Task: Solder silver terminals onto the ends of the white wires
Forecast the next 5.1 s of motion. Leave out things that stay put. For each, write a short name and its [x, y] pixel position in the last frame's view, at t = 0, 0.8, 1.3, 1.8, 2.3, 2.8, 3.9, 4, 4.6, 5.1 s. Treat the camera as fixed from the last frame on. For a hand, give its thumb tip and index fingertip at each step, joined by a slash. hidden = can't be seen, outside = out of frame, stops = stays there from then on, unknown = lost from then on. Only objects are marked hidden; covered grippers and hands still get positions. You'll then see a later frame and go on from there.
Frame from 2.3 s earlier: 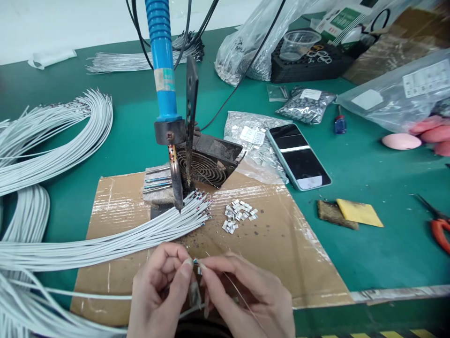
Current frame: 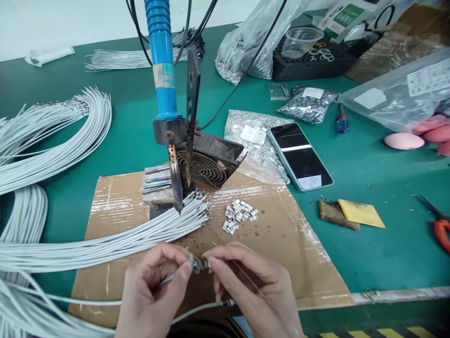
white wire: [166, 280] [168, 276] [168, 264] [157, 244] [156, 235] [155, 228] stops
small silver terminal: [207, 265] [200, 266] [201, 250] [189, 226] [185, 218] [184, 212] stops
thin solder wire: [259, 290] [250, 290] [233, 255] [218, 253] [212, 241] [211, 235] stops
left hand: [202, 262]/[189, 271] [202, 267]/[190, 274] [195, 251]/[189, 258] [182, 229]/[176, 237] [178, 219]/[175, 228] [180, 214]/[174, 220] [175, 212]/[173, 222] [174, 212]/[173, 221] [173, 213]/[172, 222] [181, 217]/[174, 222]
right hand: [205, 256]/[203, 263] [201, 260]/[194, 257] [231, 245]/[210, 231] [210, 236]/[210, 257] [205, 227]/[209, 250] [204, 219]/[207, 240] stops

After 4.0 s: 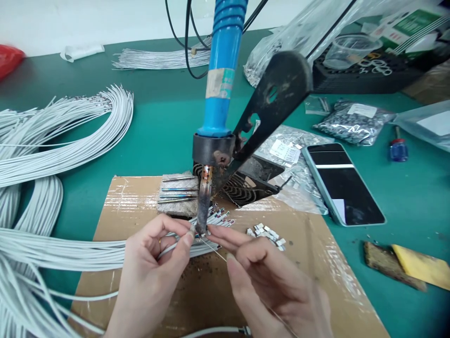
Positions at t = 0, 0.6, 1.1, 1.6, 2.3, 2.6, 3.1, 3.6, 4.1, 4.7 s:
left hand: [192, 230]/[190, 241] [191, 231]/[189, 242] [200, 239]/[192, 243] [195, 237]/[192, 244] [198, 238]/[191, 244] [192, 236]/[190, 246] [194, 236]/[192, 246] [193, 235]/[192, 245] [195, 237]/[193, 247] [191, 238]/[191, 249]
right hand: [227, 248]/[230, 280] [227, 249]/[231, 280] [226, 249]/[230, 276] [226, 249]/[229, 277] [224, 250]/[229, 278] [223, 252]/[228, 276] [224, 252]/[227, 277] [223, 251]/[225, 276] [221, 251]/[225, 278] [219, 252]/[223, 274]

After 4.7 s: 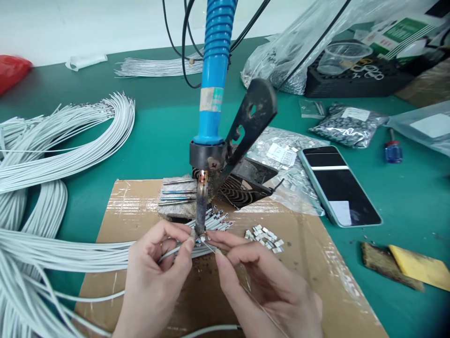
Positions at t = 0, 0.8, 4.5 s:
white wire: [169, 253] [171, 256] outside
small silver terminal: [203, 238] [202, 240] [216, 300]
thin solder wire: [233, 276] [236, 275] outside
left hand: [191, 238]/[191, 249] [193, 240]/[191, 248] [207, 319]/[199, 325]
right hand: [217, 252]/[221, 273] [223, 249]/[223, 267] outside

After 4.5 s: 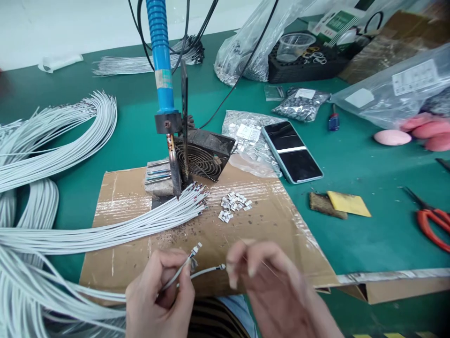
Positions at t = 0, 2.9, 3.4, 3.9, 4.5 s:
thin solder wire: [271, 270] [291, 229] [281, 231] [277, 256] [275, 259]
white wire: hidden hidden [159, 253] [175, 281] [162, 269]
right hand: [276, 257]/[253, 269] [300, 205]/[263, 214] [274, 204]/[244, 212] [230, 216]/[232, 221] [235, 217]/[232, 218]

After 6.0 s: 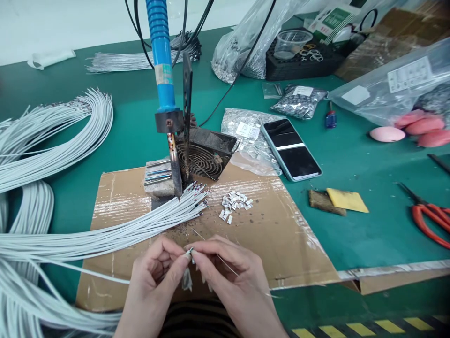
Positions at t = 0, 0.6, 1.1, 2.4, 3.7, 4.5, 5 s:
thin solder wire: [231, 269] [231, 260] [243, 271] [234, 269] [228, 261] [239, 270] [240, 269]
small silver terminal: [193, 255] [199, 267] [203, 267] [201, 262] [198, 254] stops
left hand: [196, 250]/[186, 265] [201, 259]/[186, 271] [202, 262]/[191, 276] [202, 254]/[188, 266] [201, 239]/[187, 256] [199, 243]/[185, 256] [201, 247]/[187, 259]
right hand: [193, 251]/[184, 254] [194, 256]/[189, 266] [200, 264]/[192, 275] [203, 253]/[193, 264] [208, 258]/[191, 256] [204, 253]/[193, 247] [201, 253]/[191, 250]

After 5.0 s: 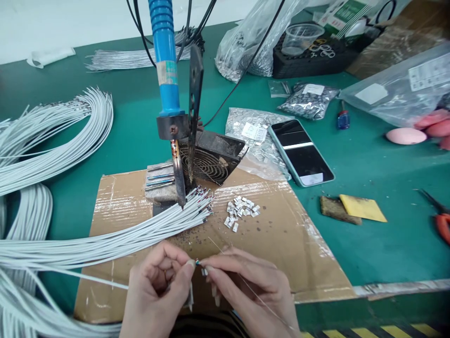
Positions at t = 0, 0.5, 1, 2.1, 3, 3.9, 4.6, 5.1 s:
thin solder wire: [250, 289] [252, 278] [250, 279] [228, 249] [215, 244] [216, 234] stops
white wire: [169, 284] [170, 284] [172, 283] [167, 254] [163, 236] [161, 228] stops
small silver terminal: [204, 271] [208, 268] [204, 266] [197, 234] [188, 217] [188, 210] stops
left hand: [206, 261]/[190, 273] [205, 265]/[191, 274] [201, 267]/[193, 275] [191, 239]/[185, 246] [185, 222]/[181, 229] [177, 212]/[178, 219] [181, 213]/[178, 219] [176, 213]/[175, 220]
right hand: [205, 268]/[195, 264] [207, 260]/[204, 264] [205, 259]/[199, 259] [224, 237]/[222, 252] [204, 229]/[209, 245] [202, 220]/[205, 235] stops

